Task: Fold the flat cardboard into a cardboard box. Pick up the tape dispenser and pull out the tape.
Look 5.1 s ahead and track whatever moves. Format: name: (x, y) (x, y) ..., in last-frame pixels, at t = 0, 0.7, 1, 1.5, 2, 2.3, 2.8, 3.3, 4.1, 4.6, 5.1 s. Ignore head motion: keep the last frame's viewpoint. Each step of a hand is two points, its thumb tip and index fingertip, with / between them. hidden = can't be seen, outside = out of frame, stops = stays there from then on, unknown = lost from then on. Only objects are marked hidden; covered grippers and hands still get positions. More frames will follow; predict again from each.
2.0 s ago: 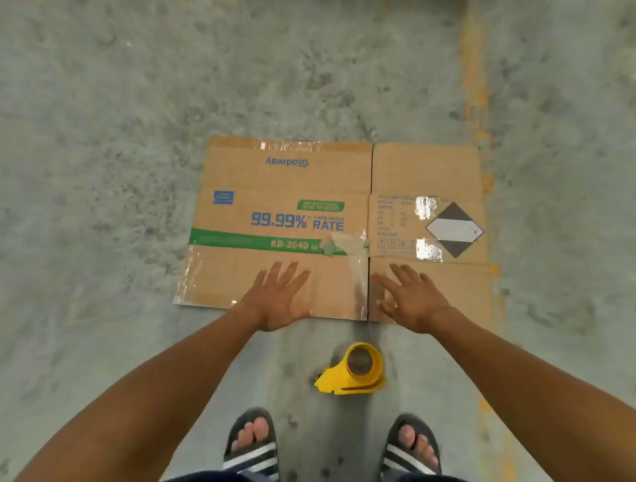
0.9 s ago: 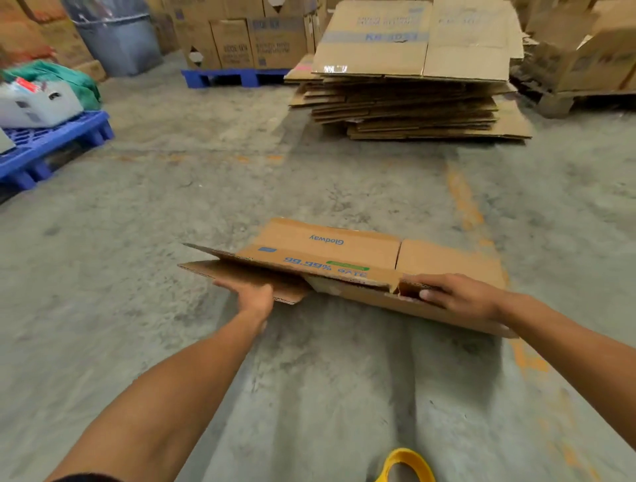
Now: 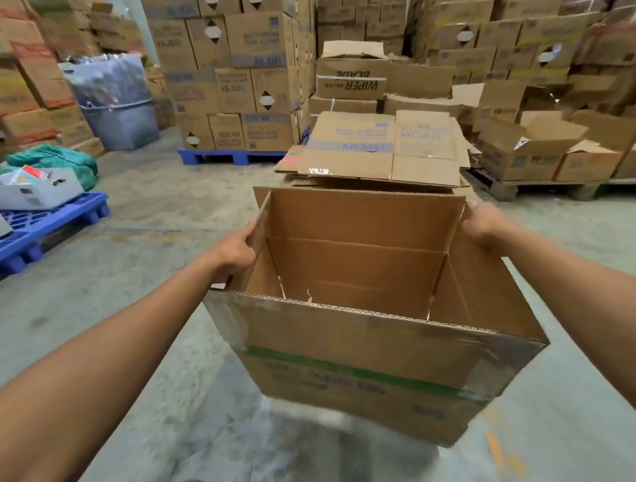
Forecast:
brown cardboard box with green stripe: (363, 313) (353, 361) (353, 367) (350, 378) (346, 386) (349, 383) (363, 383) (359, 382) (379, 434) (378, 449) (378, 449)
left hand: (244, 253)/(256, 221) (269, 293)/(272, 288) (300, 383)/(286, 359) (293, 398)/(285, 374) (283, 358)/(299, 346) (288, 329)/(282, 290) (293, 344)/(269, 319) (295, 333)/(273, 315) (305, 354)/(282, 329) (312, 359)/(305, 336) (315, 362)/(306, 339)
right hand: (467, 226)/(467, 230) (426, 260)/(433, 266) (406, 347)/(405, 331) (385, 255)/(388, 223) (388, 324)/(408, 334) (393, 306)/(403, 328) (432, 339)/(434, 320) (435, 331)/(434, 319) (369, 386)/(358, 367) outside outside

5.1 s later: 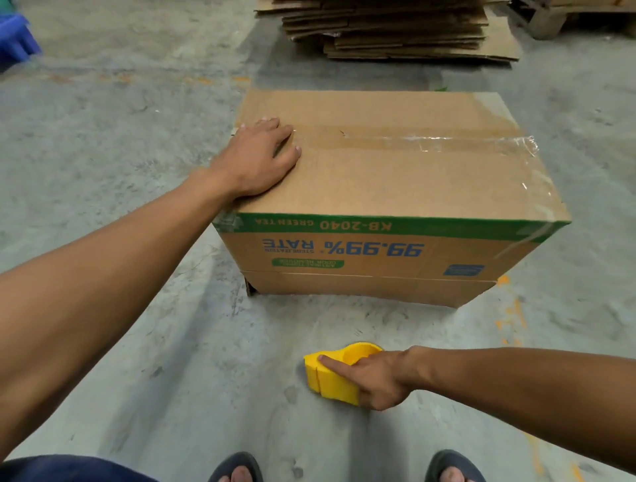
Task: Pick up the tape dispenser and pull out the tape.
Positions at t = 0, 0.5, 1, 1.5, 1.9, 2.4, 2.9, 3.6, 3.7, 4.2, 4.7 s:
yellow tape dispenser: (343, 373) (283, 219) (420, 89) (437, 85) (452, 79) (448, 93) (448, 107) (453, 109) (454, 109) (454, 110) (453, 121)
left hand: (299, 149)/(288, 135) (290, 138)/(290, 123) outside/(358, 75) (381, 23)/(383, 60) (399, 46)/(399, 84) (414, 85)/(389, 112) (392, 96)/(400, 117) (385, 109)/(396, 126) (397, 77)/(399, 121) (398, 83)/(397, 122) (374, 145)/(367, 138)
right hand: (356, 397)/(321, 350) (284, 201)/(257, 183) (439, 16)/(401, 8) (457, 10)/(410, 26) (490, 8)/(463, 70) (481, 24)/(467, 65) (477, 32)/(421, 35) (488, 32)/(426, 38) (490, 31)/(426, 42) (491, 32)/(424, 52) (479, 45)/(420, 55)

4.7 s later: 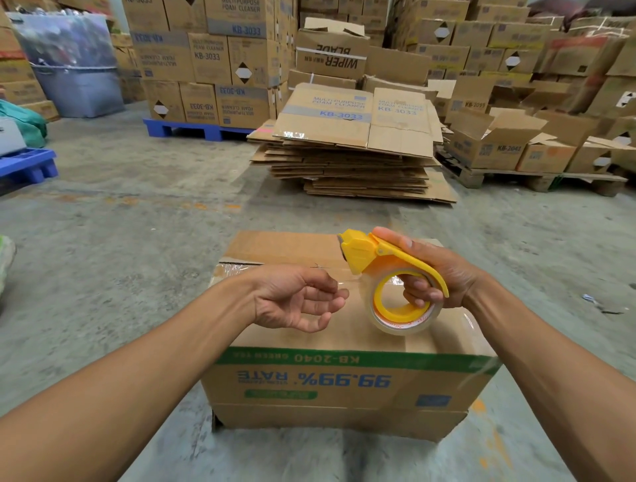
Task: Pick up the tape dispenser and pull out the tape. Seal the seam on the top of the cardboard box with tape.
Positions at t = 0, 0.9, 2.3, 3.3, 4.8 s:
yellow tape dispenser: (396, 280) (375, 291) (283, 256) (286, 258) (511, 272)
left hand: (339, 291)/(333, 285) (283, 279)/(280, 279) (217, 267)/(216, 271) (241, 275)/(245, 249) (406, 299)/(389, 263)
right hand: (404, 237)/(369, 231) (368, 270)/(341, 260) (257, 248)/(247, 247) (260, 248)/(251, 250) (495, 269)/(467, 260)

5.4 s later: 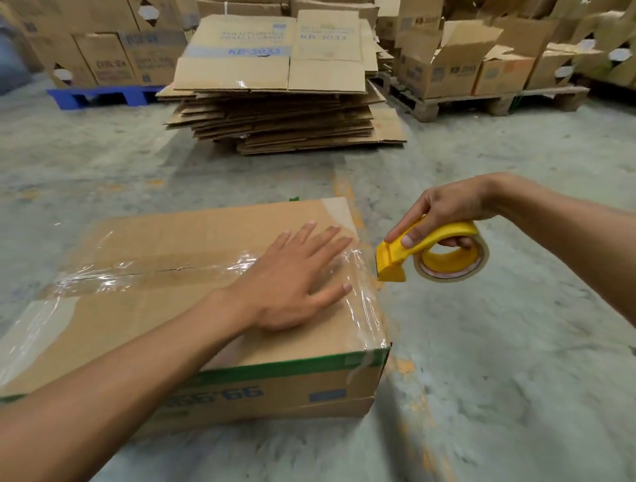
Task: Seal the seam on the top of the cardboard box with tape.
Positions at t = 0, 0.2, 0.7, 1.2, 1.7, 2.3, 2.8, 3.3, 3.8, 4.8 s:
yellow tape dispenser: (435, 250) (428, 256) (464, 340) (395, 202) (337, 219) (349, 233) (357, 243) (346, 301) (349, 256) (337, 236)
left hand: (348, 284)/(350, 233) (374, 269)/(370, 263) (385, 269)/(366, 282) (305, 152)/(321, 196) (257, 175)/(277, 214) (276, 206)/(291, 214) (291, 213)/(297, 236) (264, 255)/(267, 252) (332, 177)/(333, 182) (336, 198)/(337, 202)
right hand: (406, 245)/(388, 242) (391, 243)/(390, 253) (421, 338)/(424, 332) (398, 146)/(372, 143) (347, 153)/(315, 146) (363, 169)/(330, 160) (365, 181)/(333, 174) (340, 265)/(321, 237) (326, 210)/(334, 189) (317, 196)/(329, 184)

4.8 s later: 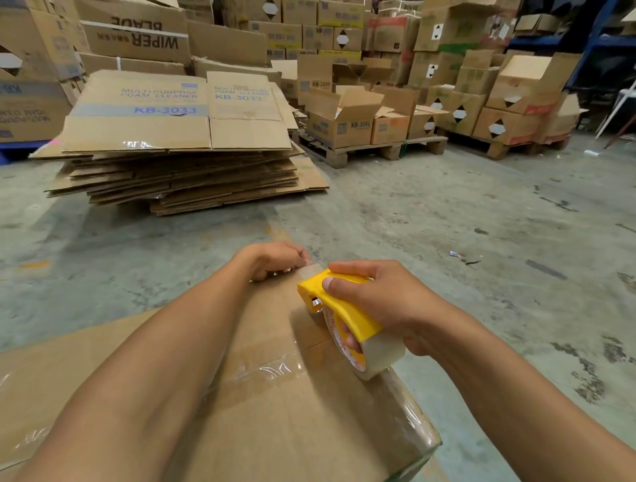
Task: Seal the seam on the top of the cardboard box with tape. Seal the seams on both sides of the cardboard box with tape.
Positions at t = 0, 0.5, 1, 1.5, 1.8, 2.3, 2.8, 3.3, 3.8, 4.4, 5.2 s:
brown cardboard box with green stripe: (234, 403) (234, 403) (234, 403) (234, 403) (234, 403) (234, 403) (234, 403) (234, 403) (261, 393) (354, 377) (397, 420)
yellow tape dispenser: (351, 321) (351, 321) (353, 323) (415, 420) outside outside outside outside outside outside (458, 417)
left hand: (308, 264)/(310, 268) (279, 201)/(305, 210) (314, 246)/(335, 245) (309, 280)/(332, 276) (319, 287)/(335, 276) (338, 312)/(340, 276) (440, 469)/(430, 418) outside/(329, 413) outside outside/(253, 424) outside/(432, 452)
right hand: (323, 282)/(324, 262) (327, 278)/(328, 261) (331, 280)/(324, 268) (377, 357)/(371, 330) outside/(454, 460) outside outside outside outside outside (455, 331)/(399, 342)

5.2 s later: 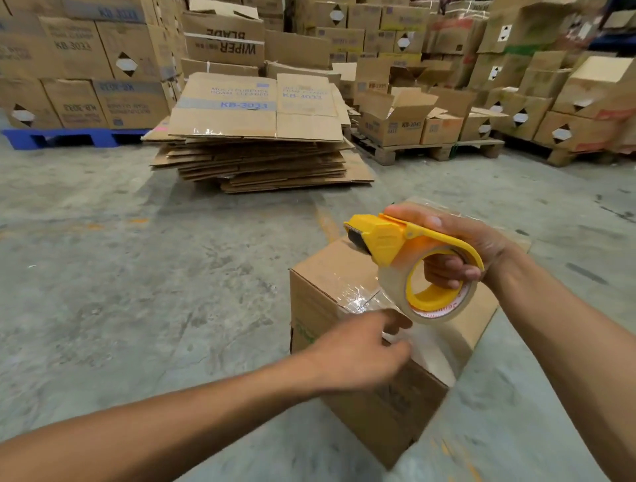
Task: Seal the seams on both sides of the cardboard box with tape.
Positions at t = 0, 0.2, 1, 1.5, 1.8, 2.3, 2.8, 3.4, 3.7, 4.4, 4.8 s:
yellow tape dispenser: (417, 264) (430, 267) (440, 296) (413, 296) (404, 298) (401, 297) (403, 310) (404, 309) (403, 311) (533, 391) (561, 420)
left hand: (413, 335)/(412, 321) (339, 223)/(370, 274) (361, 276)/(362, 281) (297, 250)/(296, 254) (293, 253)/(291, 258) (296, 255)/(295, 260) (292, 269)/(292, 257) (275, 231)/(302, 232) (321, 279)/(337, 254) (323, 309)/(333, 265) (356, 330)/(359, 270)
right hand: (422, 219)/(389, 221) (433, 223)/(423, 237) (446, 265)/(406, 249) (398, 266)/(377, 253) (385, 269)/(366, 256) (382, 272)/(361, 259) (381, 283)/(363, 268) (383, 283)/(365, 270) (383, 283)/(366, 272) (505, 365)/(469, 338) (536, 396)/(495, 360)

